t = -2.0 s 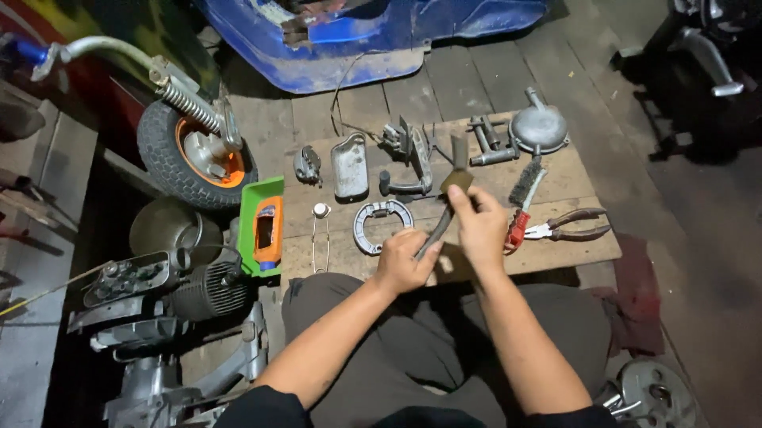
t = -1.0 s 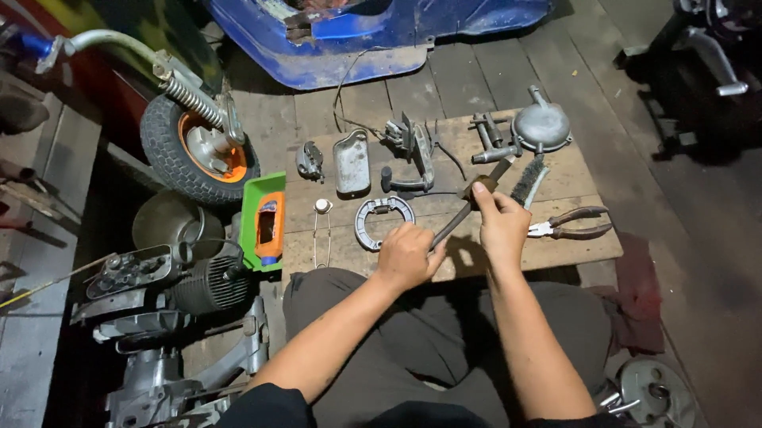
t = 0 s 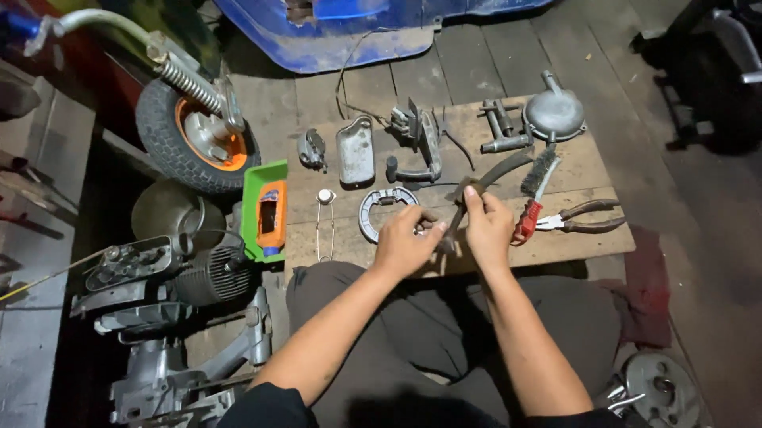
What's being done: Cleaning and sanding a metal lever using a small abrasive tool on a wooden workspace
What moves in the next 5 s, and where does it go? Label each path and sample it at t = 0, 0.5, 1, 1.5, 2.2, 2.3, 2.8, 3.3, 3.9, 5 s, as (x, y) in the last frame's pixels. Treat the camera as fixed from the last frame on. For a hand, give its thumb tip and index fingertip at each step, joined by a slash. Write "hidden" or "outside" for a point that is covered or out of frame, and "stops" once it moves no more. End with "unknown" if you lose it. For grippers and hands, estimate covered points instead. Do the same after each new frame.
small piece of sandpaper: (466, 190) (445, 195) (442, 197) (475, 174) (476, 184) (450, 202) (478, 189) (442, 204) stops
left hand: (443, 232)/(432, 224) (434, 217)/(442, 233) (431, 219)/(441, 236) (435, 221)/(445, 241) (438, 226)/(447, 248) (437, 226)/(444, 248) (437, 228)/(445, 251) (432, 224)/(441, 245) stops
right hand: (470, 193)/(466, 212) (452, 197)/(449, 204) (439, 199)/(441, 222) (480, 182)/(484, 217) (485, 195)/(489, 231) (453, 210)/(457, 238) (487, 200)/(488, 236) (440, 212)/(450, 242) (461, 204)/(464, 225) (455, 209)/(460, 230)

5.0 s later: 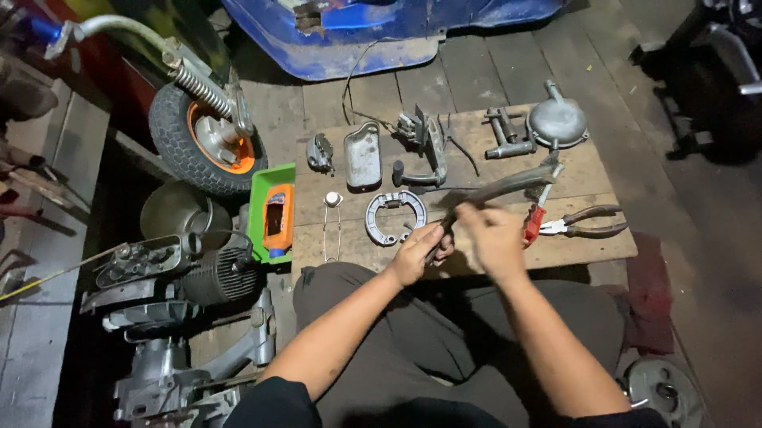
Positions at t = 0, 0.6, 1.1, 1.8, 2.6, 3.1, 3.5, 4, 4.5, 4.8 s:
curved metal lever: (479, 197) (478, 200) (482, 202) (476, 205) (462, 215) (450, 219) (455, 225) (454, 226) (461, 213) (464, 212)
small piece of sandpaper: (454, 202) (445, 211) (470, 196) (450, 209) (451, 204) (431, 214) (441, 214) (438, 218) (446, 205) (466, 199)
left hand: (438, 223)/(446, 244) (438, 225)/(445, 247) (444, 227)/(450, 248) (441, 227)/(446, 250) (427, 234)/(454, 232) (414, 233)/(435, 235) (425, 236)/(442, 243) (434, 252)/(438, 230) (428, 229)/(449, 222) (432, 228)/(455, 236)
right hand: (461, 208)/(466, 230) (450, 216)/(457, 239) (480, 209)/(477, 237) (454, 217)/(462, 249) (456, 221)/(460, 208) (434, 232)/(441, 228) (439, 226)/(446, 216) (441, 227)/(438, 229) (442, 214)/(454, 220) (458, 214)/(474, 214)

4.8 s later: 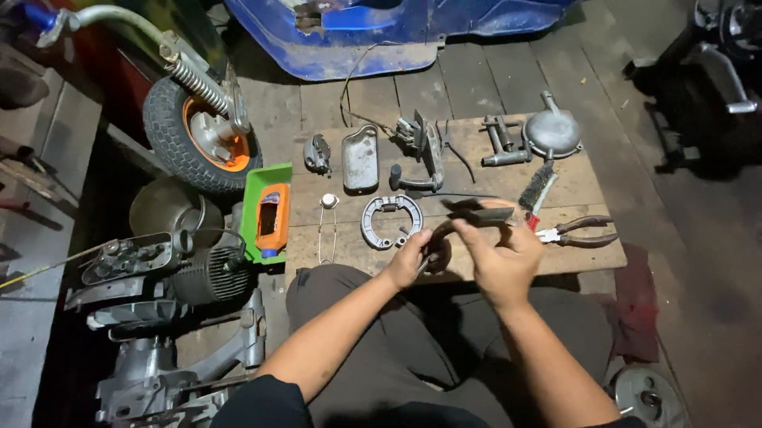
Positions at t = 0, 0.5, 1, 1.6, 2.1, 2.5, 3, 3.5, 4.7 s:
curved metal lever: (458, 220) (446, 223) (443, 223) (445, 226) (449, 235) (423, 192) (413, 181) (415, 184) (436, 225)
small piece of sandpaper: (463, 207) (439, 215) (435, 216) (433, 221) (442, 226) (470, 208) (459, 210) (448, 199) (451, 204)
left hand: (427, 234)/(449, 243) (423, 229)/(442, 237) (419, 234)/(441, 241) (422, 235)/(442, 243) (430, 238)/(431, 266) (409, 209)/(413, 235) (401, 203)/(408, 227) (400, 203)/(407, 227) (428, 229)/(424, 254)
right hand: (455, 222)/(471, 222) (432, 233)/(450, 227) (432, 233)/(444, 225) (432, 245)/(443, 236) (445, 247)/(448, 238) (466, 213)/(471, 211) (451, 215)/(463, 215) (444, 203)/(450, 203) (447, 218)/(455, 195)

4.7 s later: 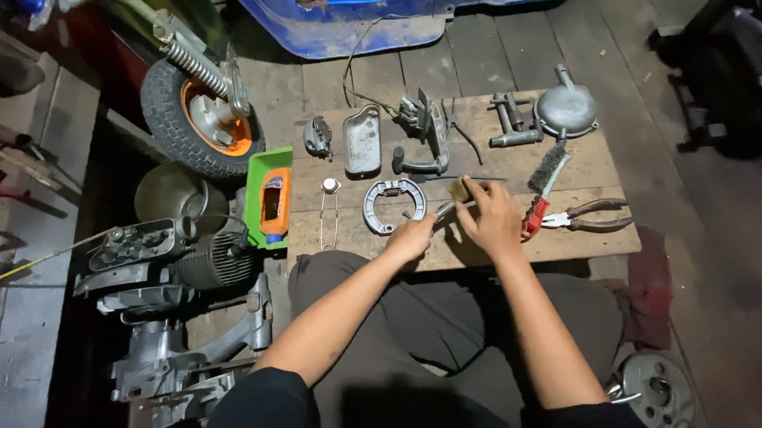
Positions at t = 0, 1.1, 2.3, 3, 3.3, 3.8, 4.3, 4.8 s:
small piece of sandpaper: (461, 190) (441, 215) (458, 204) (435, 211) (436, 209) (459, 203) (461, 203) (436, 209)
left hand: (437, 216)/(433, 241) (427, 223)/(420, 240) (427, 224)/(418, 238) stops
right hand: (457, 205)/(466, 181) (442, 232)/(442, 208) (446, 232)/(455, 201) (429, 242)/(435, 210) (432, 245)/(437, 208) (442, 233)/(452, 203) (443, 232)/(453, 200) (429, 242)/(436, 209)

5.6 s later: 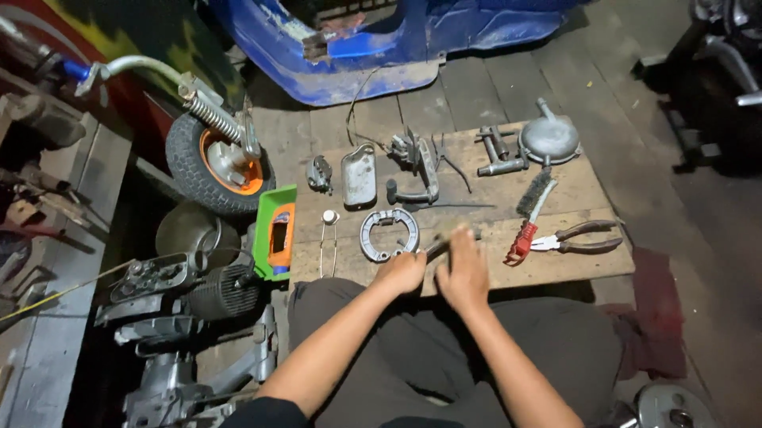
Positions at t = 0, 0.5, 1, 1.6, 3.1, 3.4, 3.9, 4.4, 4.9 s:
small piece of sandpaper: (461, 232) (456, 234) (437, 241) (435, 240) (439, 238) (444, 238) (461, 227) (443, 236) (452, 239)
right hand: (443, 263)/(452, 231) (446, 268)/(450, 233) (433, 277)/(435, 242) (432, 271)/(434, 240) (435, 277)/(437, 240) (438, 276)/(441, 238) (457, 266)/(467, 228) (441, 274)/(442, 239) (439, 278)/(446, 242)

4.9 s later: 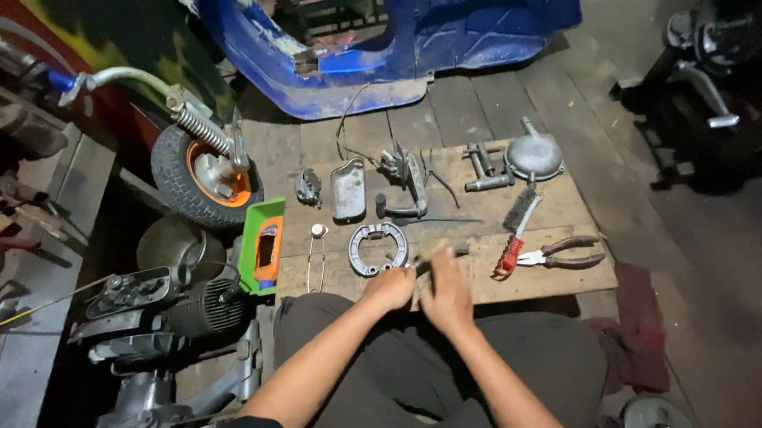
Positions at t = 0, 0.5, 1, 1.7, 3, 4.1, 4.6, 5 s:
small piece of sandpaper: (439, 250) (452, 237) (431, 248) (446, 237) (441, 248) (434, 243) (431, 248) (436, 244)
right hand: (427, 288)/(434, 252) (440, 275)/(455, 239) (427, 288)/(429, 250) (438, 275)/(450, 239) (429, 286)/(438, 247) (428, 288)/(435, 247) (421, 290)/(430, 248) (429, 285)/(437, 247)

